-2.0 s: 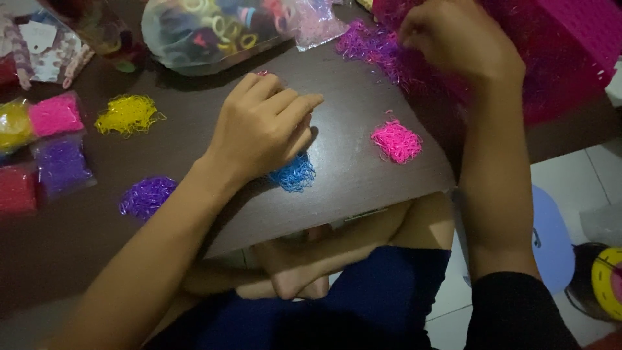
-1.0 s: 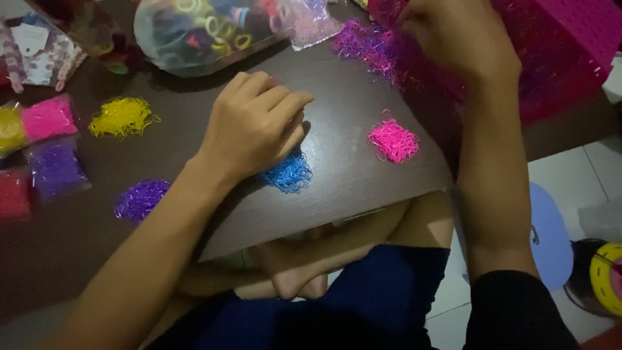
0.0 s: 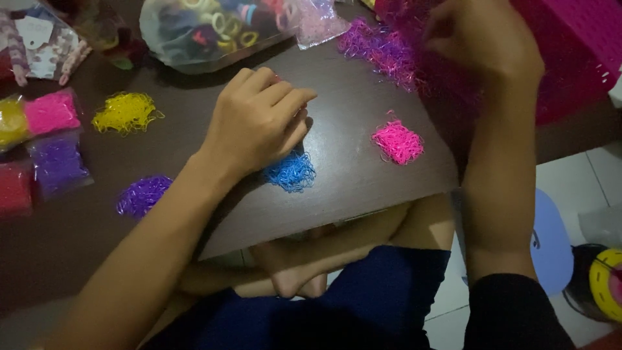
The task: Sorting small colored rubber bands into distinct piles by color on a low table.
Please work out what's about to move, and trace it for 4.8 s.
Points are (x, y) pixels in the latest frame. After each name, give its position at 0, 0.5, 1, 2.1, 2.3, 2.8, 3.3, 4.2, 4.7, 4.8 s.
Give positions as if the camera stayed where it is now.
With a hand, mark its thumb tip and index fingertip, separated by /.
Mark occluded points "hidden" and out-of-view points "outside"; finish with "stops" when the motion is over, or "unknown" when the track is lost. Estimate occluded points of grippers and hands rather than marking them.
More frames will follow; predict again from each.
left hand: (302, 107)/(311, 93) (300, 105)/(309, 92) (305, 100)/(303, 89) (152, 27)/(131, 20) (232, 47)/(223, 34) (238, 55)/(224, 23) (247, 61)/(234, 44) (291, 80)/(287, 84) (252, 75)/(245, 77) (254, 78)/(248, 77)
right hand: (435, 53)/(428, 34) (399, 41)/(397, 25) (318, 92)/(323, 86) (403, 44)/(385, 34) (416, 46)/(394, 35) (401, 68)/(387, 51) (401, 56)/(391, 42) (332, 66)/(333, 67) (403, 50)/(396, 37) (395, 58)/(388, 44)

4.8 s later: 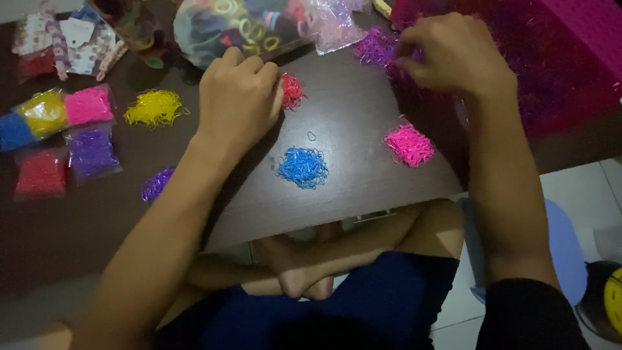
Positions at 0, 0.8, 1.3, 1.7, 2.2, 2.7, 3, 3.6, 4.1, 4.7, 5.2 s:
small pink rubber band: hidden hidden hidden (390, 63) (389, 65) (406, 114) hidden hidden hidden hidden hidden
left hand: (277, 76)/(271, 75) (319, 190)/(324, 139) (328, 177)/(319, 143) (331, 168)/(321, 138) (333, 167)/(320, 137) (330, 164)/(318, 134) (333, 155)/(317, 129) (315, 88)/(294, 70) (312, 83)/(293, 66) stops
right hand: (409, 63)/(403, 50) (436, 41)/(423, 34) (405, 64)/(400, 49) (405, 64)/(402, 52) (406, 64)/(397, 54) (420, 115)/(409, 107) (420, 101)/(407, 95) (385, 152)/(389, 130) (438, 50)/(428, 38) (488, 132)/(494, 120) (493, 126)/(497, 116)

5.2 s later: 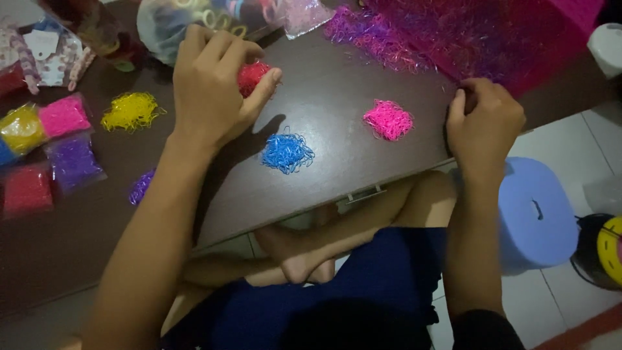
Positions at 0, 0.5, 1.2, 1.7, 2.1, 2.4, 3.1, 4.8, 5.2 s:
left hand: (276, 68)/(256, 55) (278, 69)/(258, 55) (277, 70)/(258, 54) (276, 70)/(256, 52) (275, 72)/(257, 56) (274, 72)/(255, 55) (279, 81)/(266, 70) (297, 160)/(292, 156) (293, 214)/(292, 214)
right hand: (464, 95)/(467, 84) (466, 97)/(466, 82) (464, 97)/(467, 87) (464, 92)/(464, 90) (455, 98)/(459, 90) (455, 98)/(458, 91) (312, 152)/(312, 133) (349, 40)/(332, 20) (371, 62)/(355, 40)

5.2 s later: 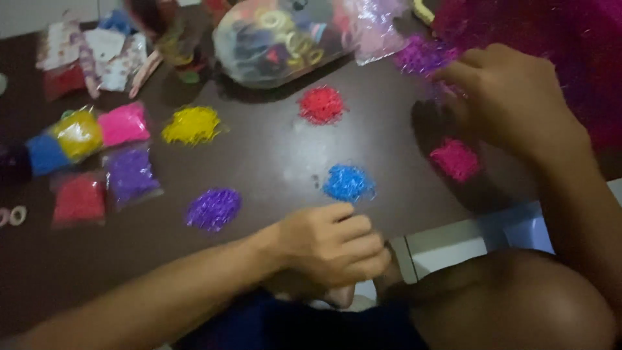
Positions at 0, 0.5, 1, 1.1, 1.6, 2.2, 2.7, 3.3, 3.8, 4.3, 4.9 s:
small purple rubber band: hidden (428, 84) (397, 115) (369, 141) (353, 142) (225, 190) hidden hidden hidden hidden hidden
left hand: (383, 251)/(381, 250) (340, 160)/(334, 154) (346, 144)/(345, 128) (357, 161)/(362, 141) (331, 138)/(334, 139) (215, 197)/(217, 188) (305, 141)/(314, 124) (311, 136)/(319, 124) (312, 127)/(318, 123) (311, 127)/(315, 127) (306, 129)/(315, 128)
right hand: (460, 95)/(447, 70) (440, 83)/(437, 76) (403, 113)/(405, 112) (381, 143)/(380, 136) (370, 143)/(367, 127) (460, 58)/(459, 48) (496, 48)/(482, 35) (556, 108)/(554, 100) (537, 127)/(555, 122) (533, 127)/(525, 110) (498, 95)/(502, 65)

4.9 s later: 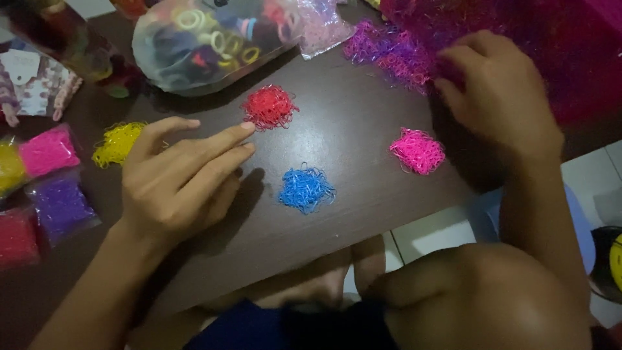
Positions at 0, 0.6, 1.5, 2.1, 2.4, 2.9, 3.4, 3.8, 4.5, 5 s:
small blue rubber band: hidden hidden hidden hidden hidden hidden hidden hidden (399, 86) (389, 102)
right hand: (446, 84)/(445, 53) (459, 60)/(458, 43) (415, 75)/(417, 42) (464, 77)/(456, 63) (464, 61)/(463, 30) (443, 81)/(438, 73) (437, 79)/(437, 67) (439, 69)/(442, 61) (414, 86)/(416, 77) (401, 104)/(398, 93)

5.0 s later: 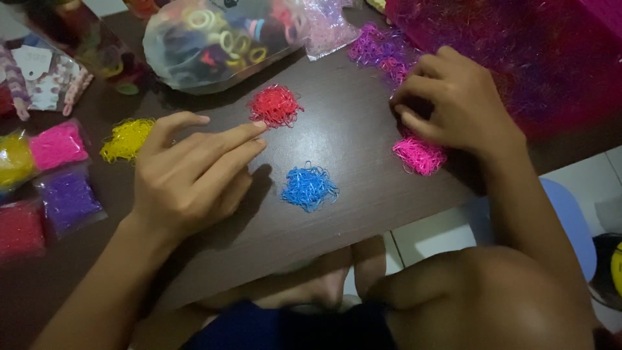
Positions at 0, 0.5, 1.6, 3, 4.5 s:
small blue rubber band: (393, 103) (399, 91) (316, 188) hidden hidden
left hand: (248, 150)/(259, 144) (246, 147)/(261, 142) (300, 196)/(302, 183) (172, 98)/(149, 98) (311, 129)/(311, 91)
right hand: (404, 104)/(401, 94) (408, 94)/(412, 84) (322, 192)/(327, 188) (409, 72)/(405, 66) (349, 99)/(351, 91)

